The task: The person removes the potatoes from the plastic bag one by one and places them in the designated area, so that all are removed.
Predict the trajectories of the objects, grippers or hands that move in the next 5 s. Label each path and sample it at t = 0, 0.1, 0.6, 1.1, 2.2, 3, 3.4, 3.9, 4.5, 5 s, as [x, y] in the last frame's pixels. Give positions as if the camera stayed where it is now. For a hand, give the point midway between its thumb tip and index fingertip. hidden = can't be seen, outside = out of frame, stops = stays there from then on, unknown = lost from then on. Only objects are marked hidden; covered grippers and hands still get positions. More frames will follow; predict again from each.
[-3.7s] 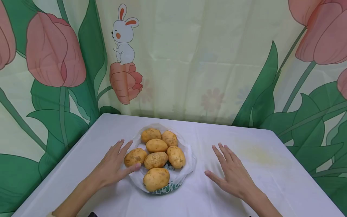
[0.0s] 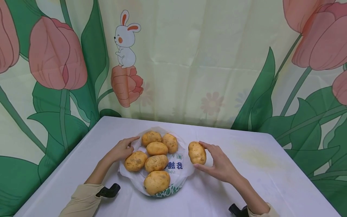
yellow potato: [197, 153] [199, 152] [204, 149] stops
right hand: [199, 154] [200, 153] [205, 149] [203, 151] [193, 152] [173, 165] [164, 174] [158, 181] [157, 183] [157, 185]

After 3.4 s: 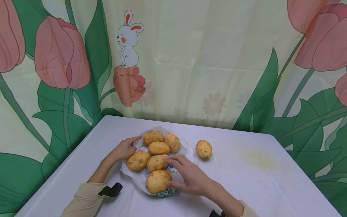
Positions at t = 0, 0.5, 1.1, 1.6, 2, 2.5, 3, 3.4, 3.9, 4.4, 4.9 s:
large yellow potato: [159, 181] [159, 181] [159, 182] [159, 182] [160, 181] [164, 175] [171, 167] [180, 162] [190, 157] [199, 152] [207, 149]
right hand: [166, 173] [160, 181] [159, 182] [159, 184] [161, 183] [164, 176] [170, 167] [180, 163] [190, 158] [200, 152] [210, 149]

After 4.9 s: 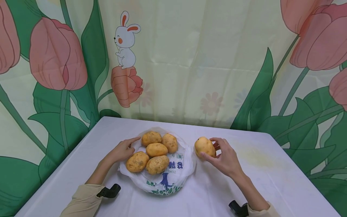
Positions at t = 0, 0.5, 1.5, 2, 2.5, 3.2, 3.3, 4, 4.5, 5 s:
large yellow potato: [205, 148] [214, 146] [219, 149] stops
right hand: [208, 148] [217, 145] [224, 148] [223, 149] [223, 145] [210, 142] [207, 142] [192, 148] [183, 151] [175, 155]

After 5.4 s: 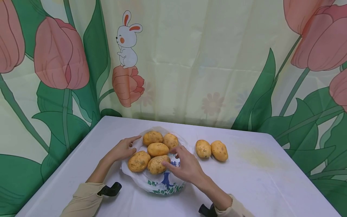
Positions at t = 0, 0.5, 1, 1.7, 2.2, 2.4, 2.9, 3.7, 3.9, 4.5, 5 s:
yellow potato with brown patches: [159, 165] [158, 164] [160, 167] [164, 167] [165, 165] [167, 164] [175, 160] [187, 156] [190, 154] [200, 149] [208, 148]
right hand: [168, 159] [159, 162] [160, 167] [164, 169] [166, 168] [169, 166] [177, 162] [187, 158] [191, 155] [202, 151] [210, 150]

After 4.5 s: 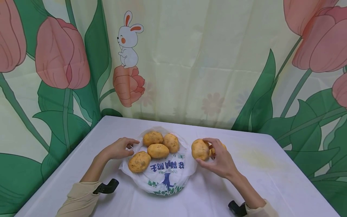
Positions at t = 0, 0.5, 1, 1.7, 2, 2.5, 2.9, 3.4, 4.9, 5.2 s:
yellow potato with brown patches: [201, 150] [208, 149] [217, 146] [229, 145] [233, 145] [237, 148] [237, 150] [236, 154] stops
right hand: [202, 151] [210, 150] [219, 147] [231, 146] [236, 147] [240, 149] [240, 151] [237, 154] [228, 149] [220, 150]

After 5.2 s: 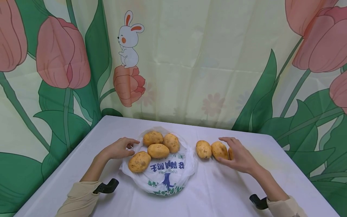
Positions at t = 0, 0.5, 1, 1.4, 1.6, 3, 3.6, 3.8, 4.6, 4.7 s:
right hand: [221, 150] [211, 152] [203, 153] [197, 154] [195, 154] [176, 152] [169, 154] [166, 154] [156, 157] [155, 158]

